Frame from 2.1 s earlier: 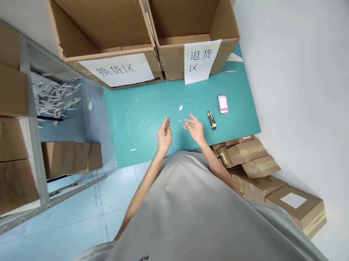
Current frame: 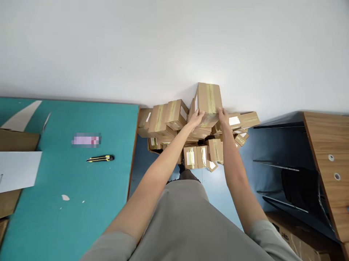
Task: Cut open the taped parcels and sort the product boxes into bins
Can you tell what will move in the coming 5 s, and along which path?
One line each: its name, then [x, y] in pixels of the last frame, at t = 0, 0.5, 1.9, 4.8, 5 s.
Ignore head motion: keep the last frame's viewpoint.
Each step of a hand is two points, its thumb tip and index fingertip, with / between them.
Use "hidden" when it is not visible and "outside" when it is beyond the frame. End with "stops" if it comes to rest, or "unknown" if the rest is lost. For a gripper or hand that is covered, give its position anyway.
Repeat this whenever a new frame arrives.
medium taped cardboard parcel: [208, 103] [117, 159] outside stops
large taped cardboard parcel: [201, 130] [201, 130] [199, 114] [47, 233] [47, 233]
small narrow taped cardboard parcel: [177, 114] [177, 114] [177, 114] [174, 121] [157, 133]
left hand: [204, 110]/[198, 107] [111, 193]/[112, 185] [201, 123]/[197, 121] [171, 123]/[171, 124] [153, 146]/[154, 139]
right hand: [220, 105]/[218, 106] [132, 171]/[137, 157] [209, 122]/[208, 124] [180, 118]/[182, 118] [164, 136]/[168, 126]

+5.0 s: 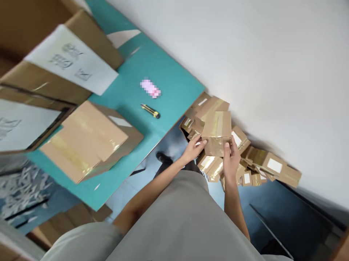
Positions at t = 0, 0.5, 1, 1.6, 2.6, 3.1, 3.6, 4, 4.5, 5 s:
medium taped cardboard parcel: [56, 151] [56, 151] [75, 160] [48, 150] [47, 142] [40, 139] stops
large taped cardboard parcel: [97, 141] [97, 141] [91, 137] [64, 122] [59, 115] [60, 114] [62, 113] stops
small narrow taped cardboard parcel: [217, 133] [107, 120] [120, 120] [97, 103] [97, 95] [96, 95] [95, 94] [92, 93] [95, 92] [98, 92]
left hand: [206, 141]/[207, 134] [123, 145]/[122, 135] [65, 175]/[60, 175] [46, 161]/[51, 161] [55, 158]/[52, 165] [54, 154]/[50, 155] [103, 153]/[101, 152] [106, 136]/[106, 132] [125, 128]/[125, 125] [122, 135]/[123, 133]
right hand: [227, 144]/[231, 135] [133, 117]/[140, 116] [123, 126]/[132, 118] [100, 108]/[108, 99] [105, 102]/[122, 97] unknown

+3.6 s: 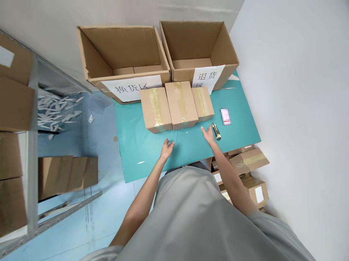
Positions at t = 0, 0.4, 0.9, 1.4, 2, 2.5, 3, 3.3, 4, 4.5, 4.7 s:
small narrow taped cardboard parcel: [203, 103] [202, 101] [202, 101] [209, 105] [195, 148] [182, 150] [181, 149] [184, 152] [184, 149] [183, 154] [183, 153]
left hand: [175, 141]/[168, 137] [190, 133]/[188, 129] [203, 135]/[201, 132] [199, 138]/[197, 136] [178, 152]/[175, 141] [169, 164]/[162, 151] unknown
right hand: [201, 125]/[209, 123] [198, 113]/[209, 105] [192, 112]/[207, 103] [204, 115]/[216, 108] [204, 165]/[205, 145] [194, 161]/[203, 145] [198, 154]/[195, 149] [200, 150]/[196, 150] [200, 157]/[197, 152] [200, 148]/[198, 145] [200, 155]/[199, 148]

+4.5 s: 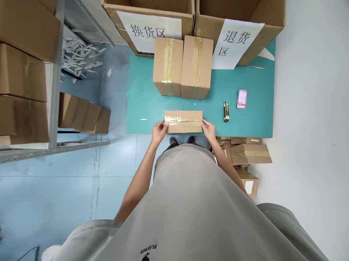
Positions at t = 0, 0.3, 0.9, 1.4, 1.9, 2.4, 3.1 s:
left hand: [167, 122]/[165, 121] [165, 131]/[164, 124] [166, 124]/[166, 122] [163, 129]/[164, 128] [164, 124]/[162, 122] [164, 119]/[163, 120] [169, 119]/[170, 125]
right hand: [201, 121]/[200, 119] [199, 129]/[201, 123] [199, 124]/[198, 121] [199, 130]/[197, 128] [198, 125]/[197, 122] [197, 120]/[198, 118] [210, 120]/[210, 121]

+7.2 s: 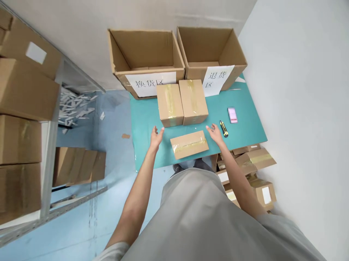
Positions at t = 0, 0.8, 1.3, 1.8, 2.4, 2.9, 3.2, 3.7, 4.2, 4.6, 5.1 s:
medium taped cardboard parcel: [170, 104] [154, 104] [151, 110] stops
large taped cardboard parcel: [194, 101] [177, 100] stops
yellow and black utility knife: [224, 128] [224, 128] [224, 126] [209, 130] [183, 146] [179, 146] [200, 137] [216, 133] [199, 139] [188, 144] [184, 145]
right hand: [205, 126]/[210, 123] [183, 113]/[182, 109] [223, 127]/[224, 126] [206, 129]/[205, 131] [182, 147]/[184, 145] [180, 147]/[180, 144] [203, 137]/[202, 138] [215, 132]/[217, 137] [201, 140]/[197, 143] [192, 145]/[189, 145] [189, 146]/[187, 144]

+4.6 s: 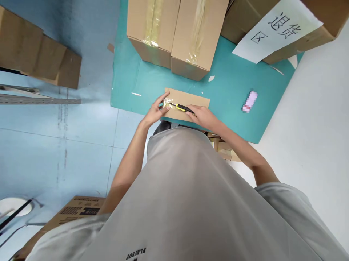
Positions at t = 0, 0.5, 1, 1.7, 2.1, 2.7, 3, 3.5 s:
small narrow taped cardboard parcel: [185, 107] [185, 106] [186, 108] [170, 107] [194, 109] stops
yellow and black utility knife: [183, 109] [176, 107] [214, 115] [205, 105] [217, 100] [187, 120] [184, 120] [181, 122]
left hand: [170, 108]/[169, 92] [170, 108]/[169, 93] [170, 108]/[169, 93] [148, 96]/[145, 87] unknown
right hand: [187, 113]/[183, 110] [183, 111]/[182, 107] [219, 120]/[217, 118] [199, 105]/[197, 110] [212, 101]/[211, 99] [189, 127]/[190, 117] [186, 126]/[188, 116] [183, 130]/[186, 118]

